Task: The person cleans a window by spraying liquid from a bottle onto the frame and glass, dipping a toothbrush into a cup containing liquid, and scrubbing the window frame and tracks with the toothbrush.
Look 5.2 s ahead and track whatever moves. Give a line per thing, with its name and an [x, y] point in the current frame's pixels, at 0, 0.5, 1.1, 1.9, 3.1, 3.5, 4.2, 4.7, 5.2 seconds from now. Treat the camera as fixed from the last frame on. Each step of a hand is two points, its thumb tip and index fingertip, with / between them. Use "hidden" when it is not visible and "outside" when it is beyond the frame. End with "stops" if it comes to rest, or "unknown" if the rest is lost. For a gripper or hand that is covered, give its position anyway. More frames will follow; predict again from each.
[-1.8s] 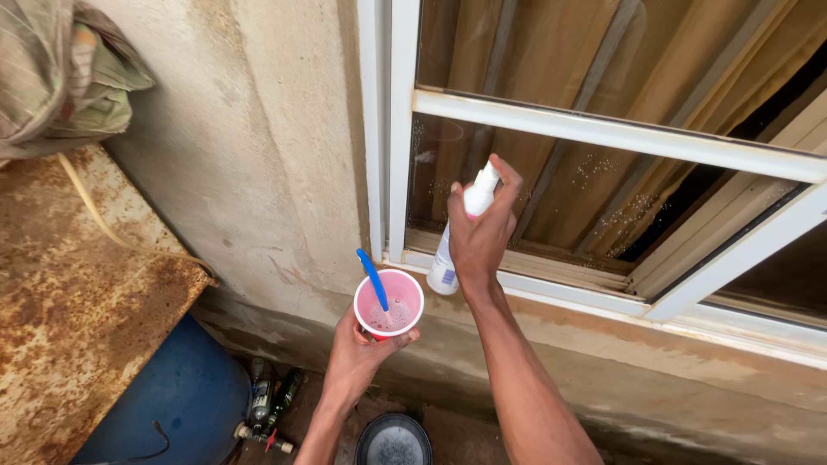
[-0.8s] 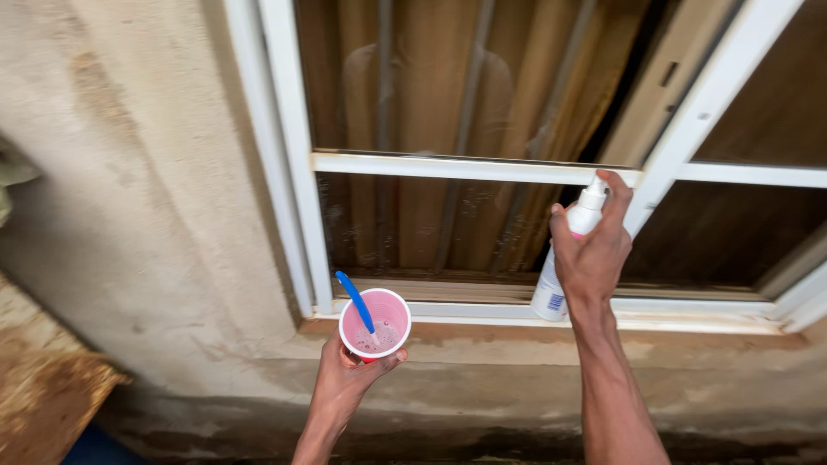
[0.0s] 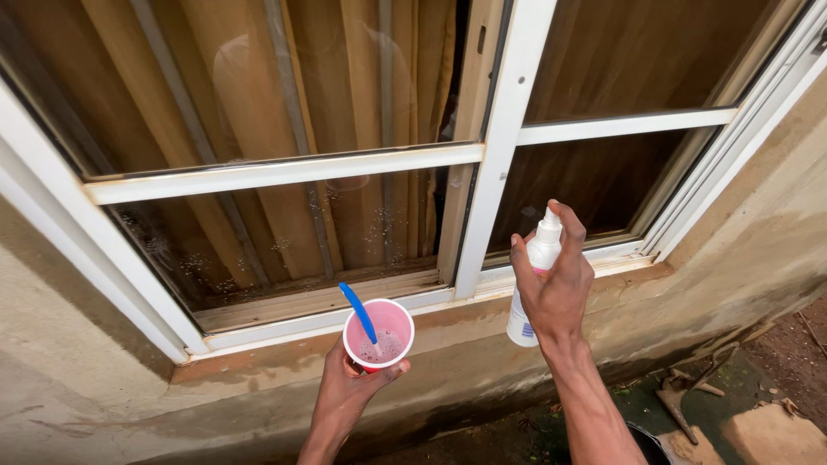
white spray bottle: [536, 276] [557, 276] [548, 267] stops
red plastic cup with pink interior: [377, 336] [413, 352] [437, 349] [417, 398] [357, 402] [347, 408] [252, 439] outside outside
blue and white toothbrush: [364, 319] [401, 338] [425, 336] [414, 377] [448, 320] [445, 324] [287, 359] [245, 350] [189, 381]
left hand: [405, 365]/[382, 330] [439, 374]/[417, 347] [462, 370]/[439, 345] [429, 428]/[411, 379] [380, 421]/[348, 389] [369, 428]/[341, 396] [281, 453]/[257, 427] outside outside
right hand: [516, 242]/[555, 207] [557, 243]/[591, 224] [528, 273]/[555, 264] [415, 376]/[411, 353] [454, 335]/[448, 337] [446, 334]/[442, 351] [290, 372]/[297, 386] [250, 356]/[263, 363] [195, 387]/[187, 415]

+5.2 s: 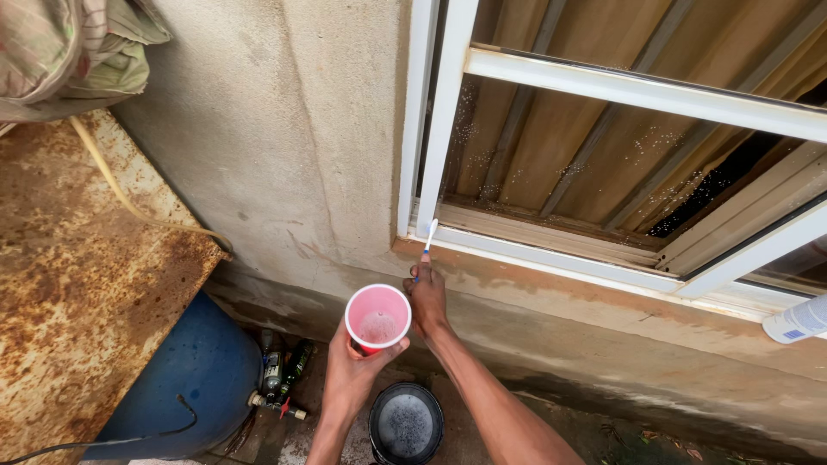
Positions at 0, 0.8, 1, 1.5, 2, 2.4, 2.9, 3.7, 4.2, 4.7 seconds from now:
red plastic cup with pink interior: [377, 318] [389, 276] [393, 261] [414, 247] [446, 239] [491, 234] [574, 251] [624, 322] [608, 345] [587, 343]
blue and white toothbrush: [426, 251] [446, 216] [449, 202] [483, 160] [549, 111] [715, 147] outside [815, 248] [697, 318] [684, 317]
left hand: [407, 343]/[381, 308] [420, 300]/[395, 266] [427, 288]/[397, 255] [455, 273]/[416, 234] [488, 270]/[447, 228] [528, 269]/[500, 226] [606, 291]/[580, 246] [655, 360]/[618, 313] [631, 378]/[597, 322] [612, 375]/[577, 321]
right hand: [430, 257]/[416, 276] [450, 228]/[435, 252] [452, 212]/[437, 238] [487, 172]/[476, 196] [557, 127]/[560, 130] [731, 162]/[730, 160] outside [816, 261]/[782, 276] [697, 331]/[680, 347] [675, 322]/[655, 330]

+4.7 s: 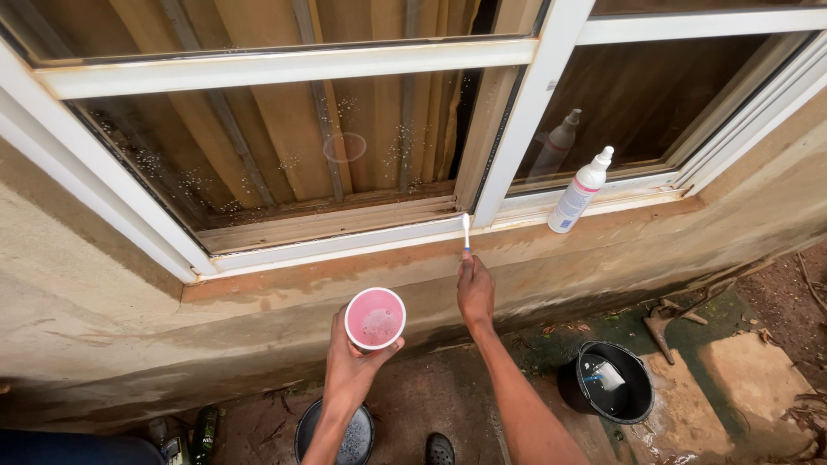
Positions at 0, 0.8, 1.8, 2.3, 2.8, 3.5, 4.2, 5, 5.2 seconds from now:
red plastic cup with pink interior: [375, 319] [294, 326] [150, 394] [302, 327] [383, 311] [405, 292] [419, 282] [426, 268] [425, 265]
blue and white toothbrush: [467, 247] [431, 249] [266, 272] [471, 252] [485, 244] [496, 222] [434, 290] [495, 213] [490, 218]
left hand: [401, 340]/[363, 301] [327, 345]/[280, 312] [192, 403]/[137, 380] [331, 349]/[291, 311] [409, 335]/[373, 290] [425, 317]/[396, 271] [428, 305]/[407, 259] [446, 292]/[415, 250] [444, 289]/[414, 248]
right hand: [459, 255]/[453, 268] [431, 256]/[426, 280] [271, 280]/[286, 301] [469, 260]/[467, 278] [491, 251]/[495, 256] [495, 228]/[510, 225] [450, 291]/[451, 284] [508, 212]/[497, 203] [502, 216]/[497, 214]

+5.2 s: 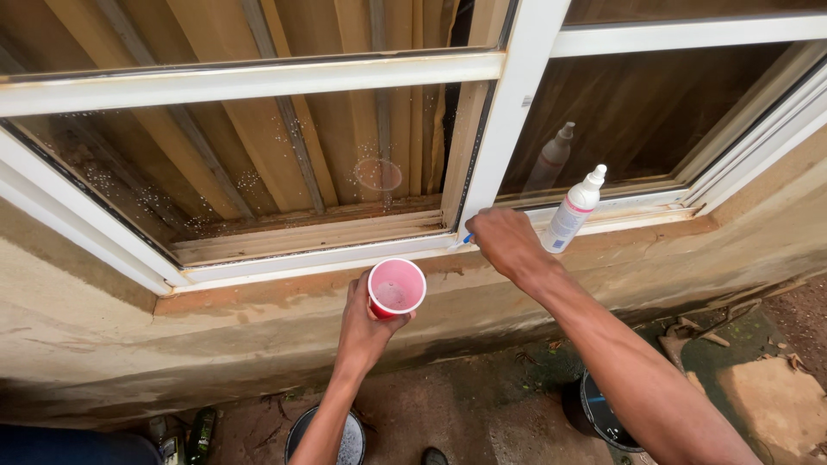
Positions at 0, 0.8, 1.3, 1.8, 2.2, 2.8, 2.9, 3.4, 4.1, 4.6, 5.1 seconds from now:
red plastic cup with pink interior: [395, 288] [378, 286] [362, 295] [355, 300] [362, 301] [359, 301] [354, 303] [353, 312] [296, 339] [229, 362] [150, 404]
blue and white toothbrush: [468, 238] [473, 229] [474, 229] [476, 236] [476, 226] [482, 235] [488, 236] [451, 271] [419, 274] [317, 291] [221, 301]
left hand: [414, 314]/[385, 270] [400, 313]/[366, 267] [385, 321]/[347, 274] [378, 326]/[340, 280] [384, 330]/[346, 281] [381, 329]/[345, 283] [378, 330]/[341, 284] [375, 339]/[339, 291] [321, 362]/[281, 321] [258, 383]/[214, 346] [183, 421]/[129, 393]
right hand: [480, 236]/[476, 233] [484, 226]/[479, 223] [484, 232]/[482, 224] [483, 237]/[481, 228] [485, 230]/[486, 221] [488, 238]/[491, 233] [500, 244]/[504, 237] [451, 291]/[448, 299] [419, 292]/[418, 297] [319, 308]/[325, 313] [224, 318]/[238, 325]

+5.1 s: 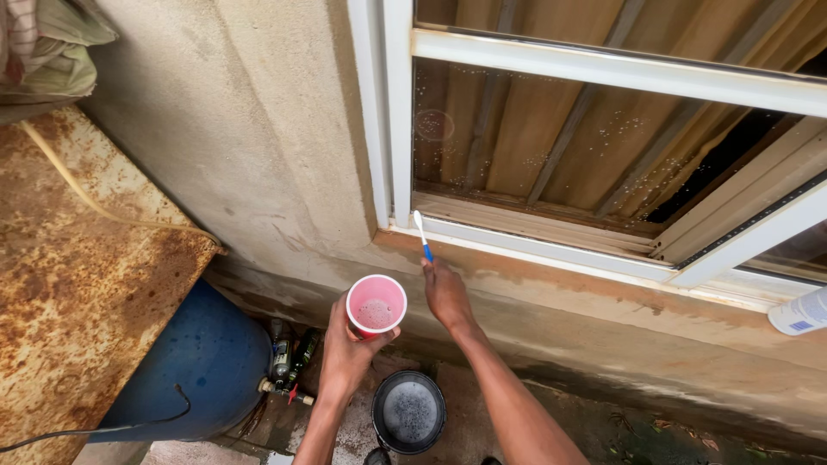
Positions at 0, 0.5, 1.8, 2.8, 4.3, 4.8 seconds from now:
red plastic cup with pink interior: [376, 306] [362, 300] [371, 305] [528, 311] [590, 295] [576, 292]
blue and white toothbrush: [425, 245] [487, 264] [420, 244] [679, 303] outside [812, 207]
left hand: [398, 331]/[361, 291] [384, 324]/[352, 284] [393, 328]/[360, 289] [544, 344]/[519, 285] [610, 338]/[579, 265] [596, 331]/[563, 266]
right hand: [426, 260]/[428, 271] [484, 278]/[485, 287] [421, 259]/[424, 269] [679, 319]/[681, 329] [816, 222]/[794, 241] [790, 222]/[772, 243]

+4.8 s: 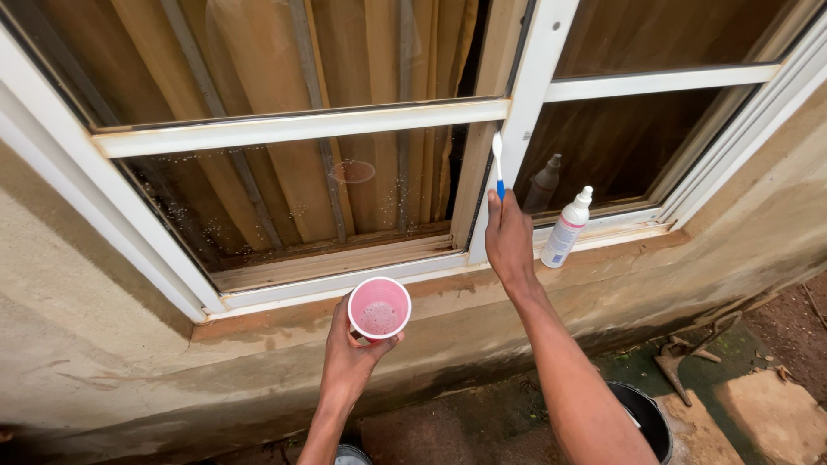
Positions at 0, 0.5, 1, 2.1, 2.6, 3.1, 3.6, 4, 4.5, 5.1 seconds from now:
red plastic cup with pink interior: [379, 309] [355, 312] [343, 302] [171, 386] [147, 410] [152, 427] [158, 418] [176, 413] [232, 415] [184, 390]
blue and white toothbrush: [500, 178] [509, 161] [458, 145] [151, 185] [169, 223] [168, 230] [217, 325] [285, 323] [262, 416] [210, 344]
left hand: [403, 335]/[364, 290] [381, 337]/[343, 293] [371, 328]/[332, 284] [212, 399]/[155, 369] [187, 426]/[133, 395] [185, 440]/[139, 412] [191, 429]/[146, 403] [207, 426]/[154, 402] [247, 436]/[213, 397] [211, 405]/[169, 379]
right hand: [492, 194]/[495, 211] [516, 172]/[516, 195] [466, 156]/[487, 151] [157, 192]/[202, 181] [178, 238]/[191, 251] [173, 259]/[179, 270] [214, 337]/[216, 352] [281, 332]/[279, 344] [270, 425]/[278, 414] [222, 354]/[230, 338]

